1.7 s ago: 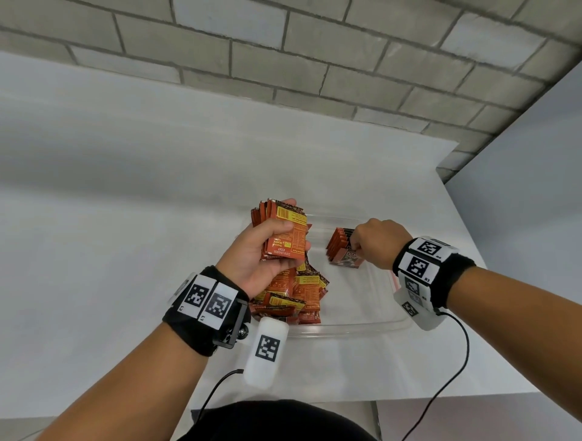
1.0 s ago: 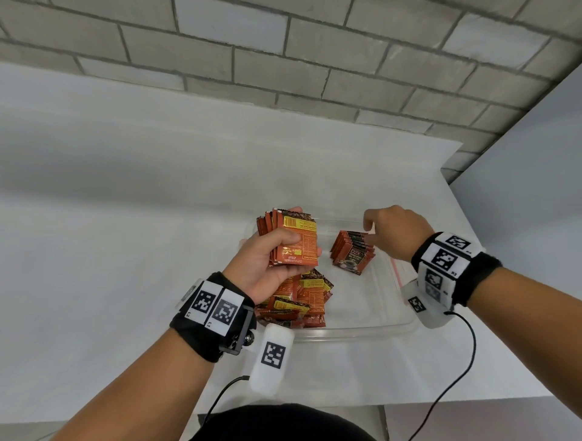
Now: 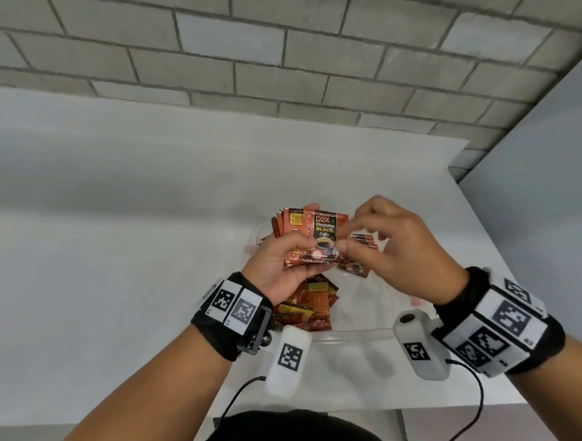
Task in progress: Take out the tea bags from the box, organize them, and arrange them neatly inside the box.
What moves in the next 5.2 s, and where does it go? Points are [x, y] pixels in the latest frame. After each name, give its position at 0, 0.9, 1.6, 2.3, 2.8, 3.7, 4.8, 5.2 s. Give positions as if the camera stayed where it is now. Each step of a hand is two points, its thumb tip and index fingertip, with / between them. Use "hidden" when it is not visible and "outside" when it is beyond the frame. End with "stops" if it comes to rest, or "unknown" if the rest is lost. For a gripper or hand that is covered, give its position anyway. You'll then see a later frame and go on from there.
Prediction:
stack of orange sachets: [293, 235] [284, 231] [278, 232] [293, 238] [316, 244] [284, 221] [277, 236] [282, 238]
orange sachet: [325, 236] [361, 257] [357, 258] [360, 262] [360, 262] hidden hidden hidden
orange sachet: hidden hidden hidden [297, 240] [346, 213] [363, 264] stops
left hand: [320, 245]/[325, 219] [298, 224]/[302, 211] [292, 225]/[296, 215] [307, 238]/[310, 210] [334, 227]/[343, 225] [309, 215]/[302, 191] [296, 230]/[297, 205] [302, 230]/[301, 209]
right hand: [337, 243]/[334, 232] [375, 266]/[377, 261] [366, 264]/[373, 254] [353, 234]/[362, 229] [362, 226]/[372, 221] [374, 269]/[374, 263] [370, 262]/[375, 256] [369, 260]/[375, 253]

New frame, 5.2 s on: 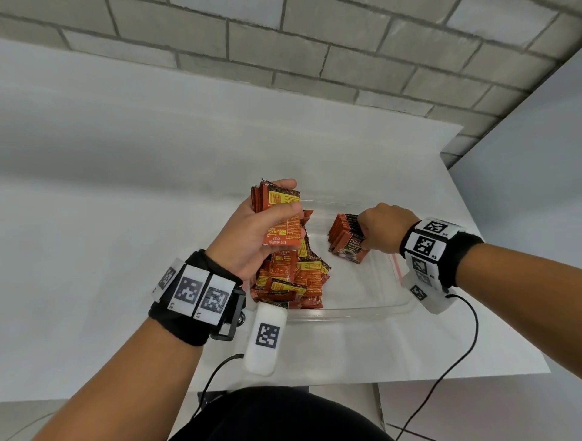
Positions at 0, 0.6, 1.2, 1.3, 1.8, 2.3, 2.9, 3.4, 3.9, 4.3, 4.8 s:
stack of orange sachets: [279, 214] [293, 218] [303, 216] [310, 219] [291, 215] [283, 219] [290, 219] [306, 237] [302, 224] [294, 214] [297, 216]
orange sachet: hidden [328, 227] [343, 224] [348, 230] [358, 245] [353, 244] [352, 245] [360, 251] stops
orange sachet: hidden hidden hidden hidden hidden hidden hidden [332, 238] [339, 227] [334, 215] [337, 219]
left hand: [302, 206]/[300, 184] [327, 225]/[333, 198] [329, 228]/[338, 192] [335, 232]/[344, 197] [316, 207]/[310, 187] [305, 209]/[301, 189] [307, 216]/[308, 191] [337, 242]/[343, 223] [331, 223]/[333, 200] [324, 218]/[324, 186] [325, 222]/[329, 189]
right hand: [362, 241]/[369, 234] [338, 217]/[332, 194] [356, 210]/[351, 188] [355, 210]/[346, 191] [369, 247]/[367, 244] [363, 243]/[365, 240] [360, 244]/[367, 235] [339, 228]/[335, 202] [345, 257]/[355, 251] [342, 233]/[349, 210] [347, 220]/[349, 189]

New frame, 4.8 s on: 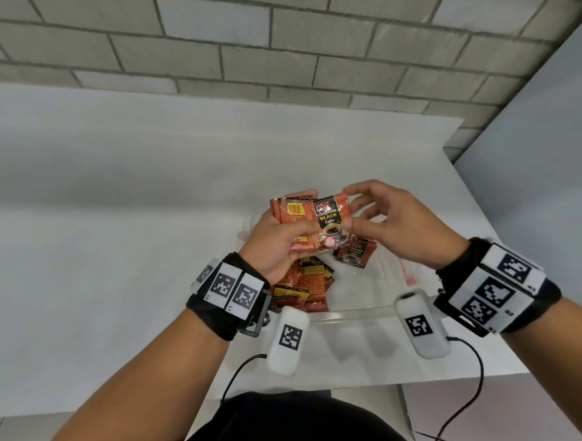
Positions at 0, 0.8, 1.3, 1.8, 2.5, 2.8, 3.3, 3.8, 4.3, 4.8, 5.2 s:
stack of orange sachets: [293, 222] [281, 227] [279, 229] [279, 230] [304, 235] [307, 233] [300, 223] [296, 225] [275, 221] [277, 221] [280, 223]
orange sachet: [329, 222] [358, 250] [355, 251] [356, 253] [359, 257] [359, 257] [359, 257] hidden hidden hidden hidden
orange sachet: hidden hidden hidden hidden [324, 238] [341, 229] [333, 234] [344, 241] [354, 258] stops
left hand: [320, 226]/[322, 194] [304, 218]/[302, 200] [297, 219]/[298, 206] [296, 220]/[296, 201] [329, 232]/[335, 221] [334, 218]/[341, 219] [326, 228]/[329, 207] [320, 214]/[319, 206] [292, 206]/[298, 200] [293, 206]/[299, 202] [297, 209]/[302, 204]
right hand: [339, 222]/[340, 192] [371, 254]/[370, 252] [367, 256]/[369, 249] [365, 254]/[370, 245] [338, 224]/[332, 202] [348, 227]/[350, 211] [352, 226]/[349, 212] [353, 234]/[348, 226] [364, 266]/[369, 256] [366, 257]/[372, 253] [366, 254]/[370, 249]

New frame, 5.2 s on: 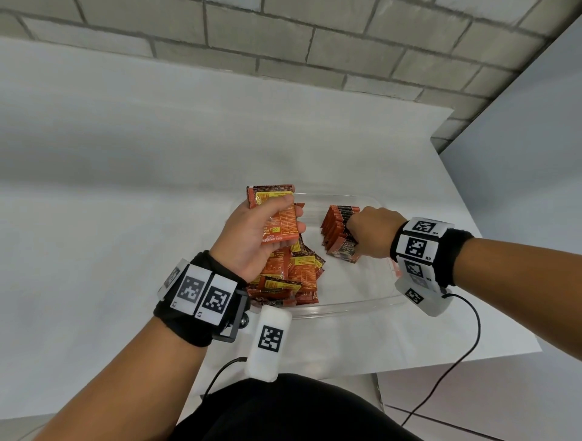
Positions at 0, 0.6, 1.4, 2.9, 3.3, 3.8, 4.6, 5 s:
stack of orange sachets: [275, 213] [282, 220] [300, 224] [276, 211] [277, 213] [279, 215] [294, 211] [312, 203]
orange sachet: [344, 245] [347, 249] [358, 250] hidden hidden hidden hidden hidden
orange sachet: hidden hidden [338, 200] [349, 251] [348, 249] [348, 253] [356, 260] [356, 260]
orange sachet: hidden hidden hidden hidden hidden hidden [322, 218] [348, 189]
left hand: [295, 198]/[298, 192] [300, 205]/[304, 203] [323, 193]/[329, 199] [298, 196]/[297, 183] [298, 197]/[298, 186] [299, 198]/[300, 187] [328, 208]/[334, 204] [333, 170]/[341, 186]
right hand: [357, 244]/[362, 239] [357, 244]/[363, 231] [346, 207]/[359, 203] [363, 252]/[367, 247] [362, 247]/[367, 242] [359, 249]/[366, 239] [339, 219]/[332, 188] [363, 196]/[373, 195]

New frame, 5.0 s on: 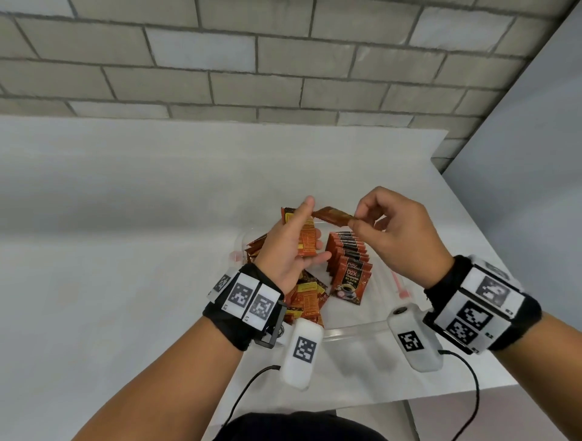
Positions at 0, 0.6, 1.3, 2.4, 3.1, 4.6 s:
stack of orange sachets: [302, 232] [299, 230] [265, 235] [268, 240] [273, 242] hidden
orange sachet: [334, 216] [335, 243] [355, 287] [351, 276] [351, 277] [358, 279]
left hand: [318, 201]/[328, 214] [322, 228]/[323, 215] [280, 220]/[285, 213] [285, 225]/[290, 219] [288, 225]/[294, 220] [361, 231]/[367, 221]
right hand: [349, 222]/[356, 221] [344, 239]/[344, 230] [367, 282]/[369, 280] [360, 275]/[361, 266] [357, 270]/[361, 259] [377, 230]/[370, 217]

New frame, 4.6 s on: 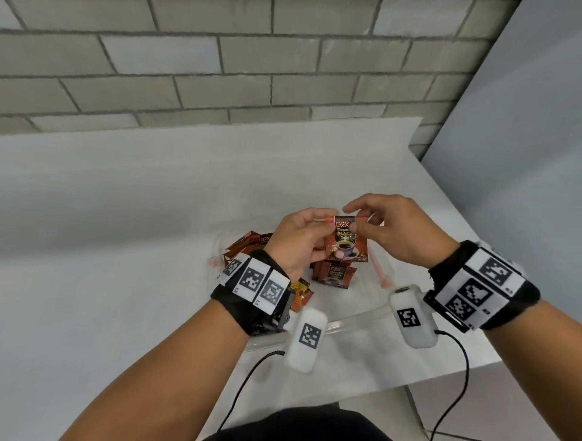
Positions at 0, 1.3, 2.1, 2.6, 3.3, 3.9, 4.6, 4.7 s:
orange sachet: [346, 238] [333, 273] [333, 275] [333, 275] [332, 276] hidden hidden hidden
left hand: [334, 226]/[340, 215] [321, 232]/[321, 242] [322, 235]/[319, 244] [322, 235]/[321, 243] [318, 233]/[317, 242] [200, 211]/[208, 213] [219, 264]/[214, 255] [219, 263]/[215, 255]
right hand: [350, 224]/[342, 211] [339, 272]/[343, 265] [339, 274]/[339, 256] [339, 278]/[340, 255] [339, 271]/[343, 251] [304, 282]/[308, 267] [261, 254]/[271, 260] [251, 267]/[268, 264]

